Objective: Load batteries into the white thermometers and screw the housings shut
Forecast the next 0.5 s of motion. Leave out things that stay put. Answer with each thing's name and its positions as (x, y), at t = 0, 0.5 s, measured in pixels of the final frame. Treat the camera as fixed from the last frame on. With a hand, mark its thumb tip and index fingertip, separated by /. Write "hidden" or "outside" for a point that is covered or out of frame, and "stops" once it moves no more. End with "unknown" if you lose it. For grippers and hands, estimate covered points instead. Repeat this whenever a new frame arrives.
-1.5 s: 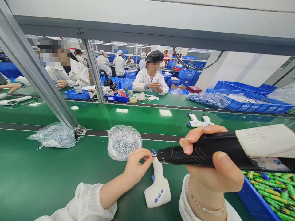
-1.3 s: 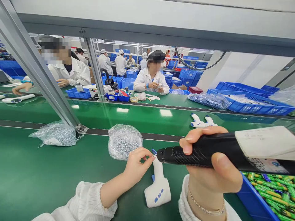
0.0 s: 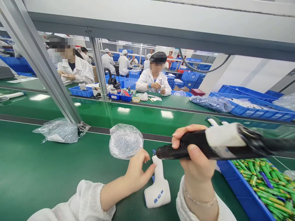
black electric screwdriver: (205, 144) (169, 132)
white thermometer with blue buttons: (158, 187) (161, 181)
left hand: (155, 164)/(152, 161) (168, 220)/(173, 188)
right hand: (189, 145)/(189, 131) (159, 129)/(160, 125)

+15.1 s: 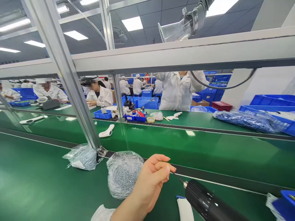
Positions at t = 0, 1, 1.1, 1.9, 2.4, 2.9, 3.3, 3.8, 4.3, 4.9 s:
black electric screwdriver: hidden (208, 152) (178, 149) (161, 153) (183, 148) (183, 150) (181, 148) (166, 148) (164, 149) (163, 151)
white thermometer with blue buttons: (186, 212) (175, 208) (176, 204) (177, 214) outside outside outside (179, 202) (179, 199) (179, 198)
left hand: (173, 167)/(169, 161) outside outside unknown

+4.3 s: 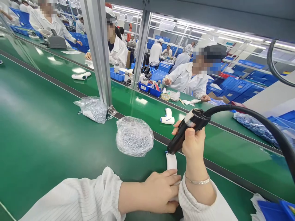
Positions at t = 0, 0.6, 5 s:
left hand: (178, 206)/(181, 189) (176, 204)/(180, 187) (133, 136)/(134, 140)

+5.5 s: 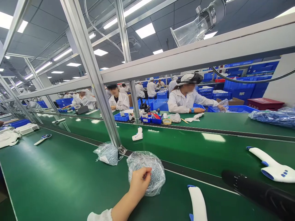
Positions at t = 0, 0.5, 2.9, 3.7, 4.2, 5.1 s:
black electric screwdriver: hidden outside outside (192, 152) (190, 152) outside
white thermometer with blue buttons: (198, 206) (198, 206) outside (191, 194) (191, 193) (205, 212)
white thermometer with blue buttons: (138, 134) (138, 134) (180, 214) (179, 206) (180, 206) (185, 214)
left hand: (148, 172)/(152, 172) (187, 173)/(180, 154) outside outside outside (170, 185)/(171, 188)

